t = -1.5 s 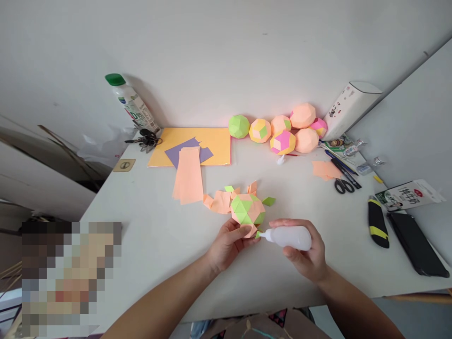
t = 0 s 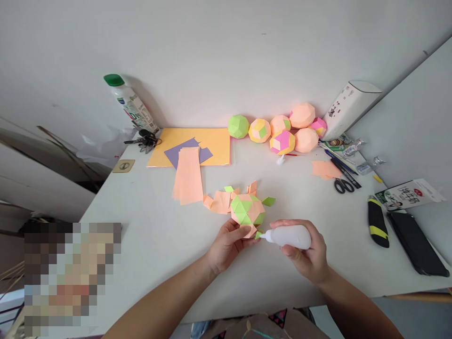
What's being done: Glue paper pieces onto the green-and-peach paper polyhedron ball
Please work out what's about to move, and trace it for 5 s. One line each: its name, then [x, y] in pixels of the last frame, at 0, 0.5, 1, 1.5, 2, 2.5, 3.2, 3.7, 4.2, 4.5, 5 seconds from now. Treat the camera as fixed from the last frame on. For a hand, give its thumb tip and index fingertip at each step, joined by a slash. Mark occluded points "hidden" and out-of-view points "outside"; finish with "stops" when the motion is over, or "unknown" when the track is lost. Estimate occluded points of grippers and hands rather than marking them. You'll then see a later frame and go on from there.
green-and-peach paper polyhedron ball: [247, 211] [247, 211] [247, 212] [248, 211] [246, 213] [243, 211] [248, 213] [249, 216] [256, 221] [262, 226] [261, 233]
small white glue bottle: [289, 236] [289, 237] [289, 238] [295, 230] [301, 202] [293, 198] [305, 197] stops
left hand: [252, 226]/[253, 219] [252, 226]/[253, 217] [252, 226]/[253, 218] [251, 226]/[252, 217] [248, 225]/[251, 215] [242, 229]/[244, 221] [247, 228]/[249, 221] [247, 240]/[249, 238] [251, 246]/[257, 242] [256, 250]/[265, 226] [250, 231]/[257, 213]
right hand: [285, 248]/[284, 226] [285, 251]/[284, 226] [284, 251]/[283, 227] [289, 236]/[291, 220] [294, 206]/[302, 197] [282, 209]/[281, 203] [268, 235]/[264, 238] [280, 221]/[270, 219] [290, 227]/[281, 228] [291, 227]/[284, 231] [283, 225]/[273, 226]

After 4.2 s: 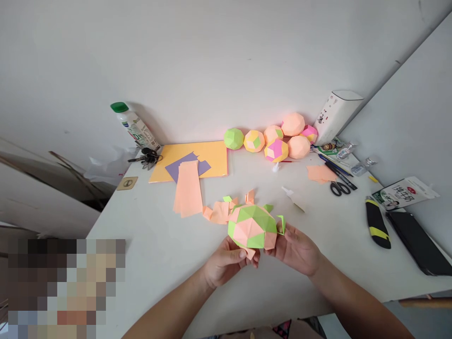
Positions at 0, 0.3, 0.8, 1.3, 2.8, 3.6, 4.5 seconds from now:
green-and-peach paper polyhedron ball: [252, 228] [257, 233] [258, 240] [253, 246] [254, 248] stops
left hand: [248, 253]/[254, 249] [251, 256]/[261, 233] [246, 238]/[254, 221] [242, 229]/[267, 239] [245, 229]/[265, 229] [247, 231]/[263, 232] [245, 233]/[258, 225]
right hand: [283, 231]/[277, 233] [285, 231]/[279, 236] [277, 231]/[269, 232] [274, 249]/[272, 250] [265, 247]/[254, 251] [263, 252]/[254, 251] [264, 247]/[260, 251]

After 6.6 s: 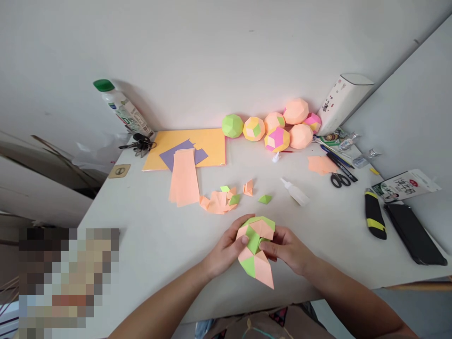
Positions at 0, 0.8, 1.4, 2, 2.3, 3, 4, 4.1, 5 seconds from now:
green-and-peach paper polyhedron ball: [256, 245] [256, 245] [257, 244] [257, 245] [258, 246] [259, 248] [259, 245] [260, 244] [257, 230]
left hand: [249, 233]/[254, 216] [251, 237]/[255, 217] [255, 254]/[255, 215] [257, 255]/[256, 217] [257, 255]/[257, 218] [256, 258]/[259, 221] [260, 257]/[261, 221] [259, 255]/[260, 221] [255, 242]/[248, 216]
right hand: [259, 243]/[262, 247] [260, 244]/[264, 248] [260, 244]/[263, 249] [261, 244]/[261, 251] [261, 244]/[257, 250] [262, 252]/[257, 251] [260, 245]/[257, 246] [261, 244]/[258, 245] [269, 238]/[265, 214]

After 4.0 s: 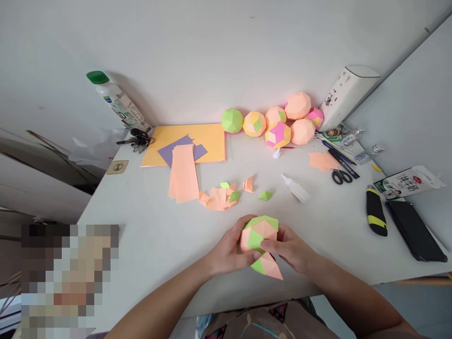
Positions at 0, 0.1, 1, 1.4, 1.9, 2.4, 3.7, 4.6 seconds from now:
green-and-peach paper polyhedron ball: [259, 242] [260, 241] [257, 227] [260, 242] [259, 246] [258, 248] [256, 244] [256, 244]
left hand: [260, 254]/[261, 218] [259, 252]/[261, 218] [255, 240]/[248, 213] [257, 248]/[248, 208] [254, 242]/[259, 233] [257, 257]/[259, 253] [254, 242]/[243, 248] [254, 243]/[248, 249]
right hand: [261, 243]/[257, 243] [262, 241]/[259, 242] [270, 235]/[265, 211] [265, 246]/[257, 230] [266, 255]/[256, 240] [268, 256]/[258, 249] [272, 245]/[260, 247] [271, 245]/[260, 247]

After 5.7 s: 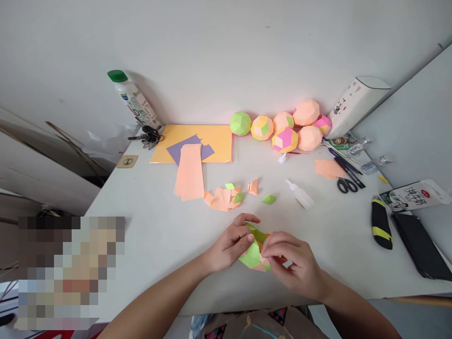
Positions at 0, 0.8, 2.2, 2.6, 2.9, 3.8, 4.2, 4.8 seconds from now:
green-and-peach paper polyhedron ball: [256, 249] [256, 247] [256, 251] [258, 251] [256, 251] [253, 254] [256, 230] [257, 239]
left hand: [254, 234]/[253, 252] [253, 234]/[250, 250] [255, 238]/[259, 249] [252, 231]/[254, 246] [251, 227]/[248, 247] [251, 225]/[248, 242] [257, 257]/[249, 205] [259, 249]/[258, 217]
right hand: [271, 255]/[262, 261] [267, 255]/[260, 252] [264, 261]/[267, 260] [270, 248]/[265, 241] [269, 246]/[268, 252] [262, 254]/[263, 262] [270, 234]/[264, 243] [266, 241]/[265, 253]

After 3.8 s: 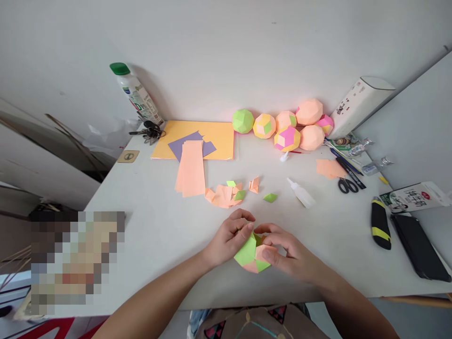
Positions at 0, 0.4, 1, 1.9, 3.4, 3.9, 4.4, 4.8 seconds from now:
green-and-peach paper polyhedron ball: [254, 250] [257, 228] [259, 236] [260, 250] [263, 242] [259, 239] stops
left hand: [252, 222]/[249, 239] [259, 254]/[252, 202] [260, 246]/[260, 214] [261, 248]/[265, 228] unknown
right hand: [263, 251]/[264, 259] [272, 231]/[266, 241] [268, 239]/[266, 250] [262, 243]/[267, 255] [266, 238]/[271, 249] [265, 239]/[271, 249] [264, 235]/[266, 242] [264, 232]/[262, 240]

